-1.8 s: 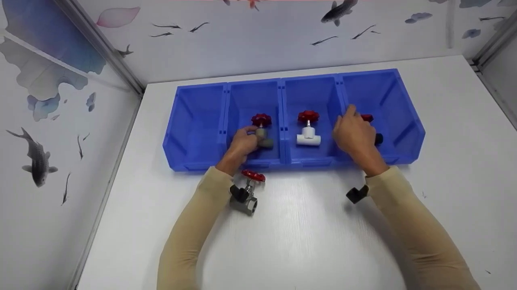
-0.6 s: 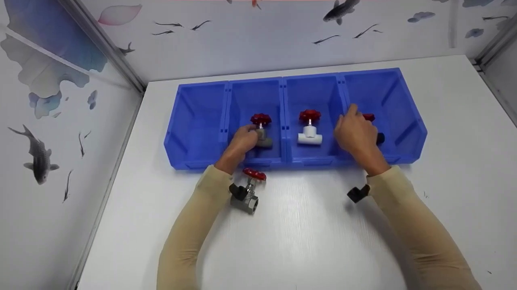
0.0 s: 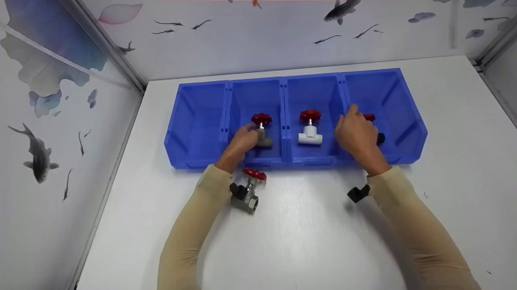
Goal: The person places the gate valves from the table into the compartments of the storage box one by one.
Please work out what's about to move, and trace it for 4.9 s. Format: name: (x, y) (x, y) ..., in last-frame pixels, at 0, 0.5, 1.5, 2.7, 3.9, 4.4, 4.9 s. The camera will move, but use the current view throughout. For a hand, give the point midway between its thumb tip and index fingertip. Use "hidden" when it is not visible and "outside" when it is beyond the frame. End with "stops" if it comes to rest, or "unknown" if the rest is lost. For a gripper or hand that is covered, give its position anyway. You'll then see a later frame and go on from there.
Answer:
left hand: (264, 129) (264, 129) (266, 130) (264, 129) (257, 150) (251, 161) (249, 170)

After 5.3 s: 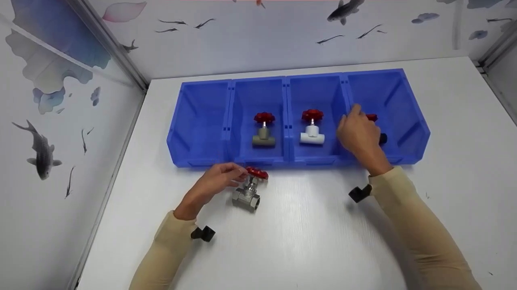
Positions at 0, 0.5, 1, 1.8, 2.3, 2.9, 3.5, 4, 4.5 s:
left hand: (250, 173) (249, 176) (252, 179) (257, 183) stops

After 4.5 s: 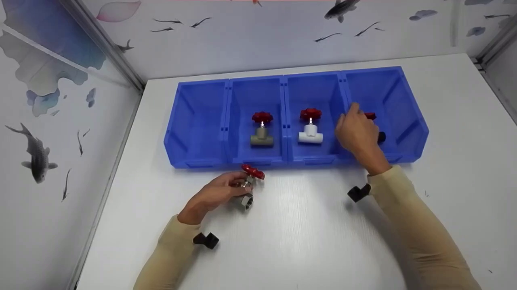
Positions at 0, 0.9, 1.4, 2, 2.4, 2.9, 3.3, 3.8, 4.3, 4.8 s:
silver metal gate valve with red handwheel: (246, 187) (246, 188) (245, 189) (242, 188) (240, 186) (232, 184) (225, 179) (219, 171) (216, 164) (213, 161)
left hand: (257, 186) (257, 185) (256, 186) (253, 185) (251, 183) (241, 178) (235, 174) (228, 165) (224, 157) (221, 156)

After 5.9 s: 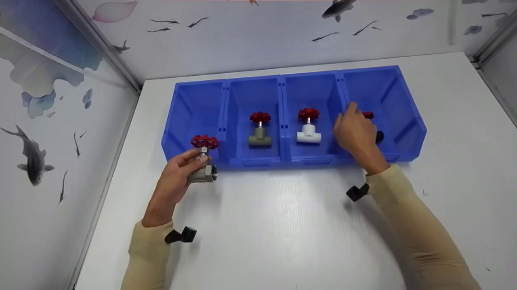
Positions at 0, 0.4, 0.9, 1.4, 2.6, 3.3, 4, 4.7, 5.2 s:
silver metal gate valve with red handwheel: (203, 160) (200, 159) (198, 155) (197, 151) (197, 144) (200, 140) (200, 137) stops
left hand: (209, 155) (205, 152) (204, 148) (202, 144) (201, 137) (205, 132) (207, 130) stops

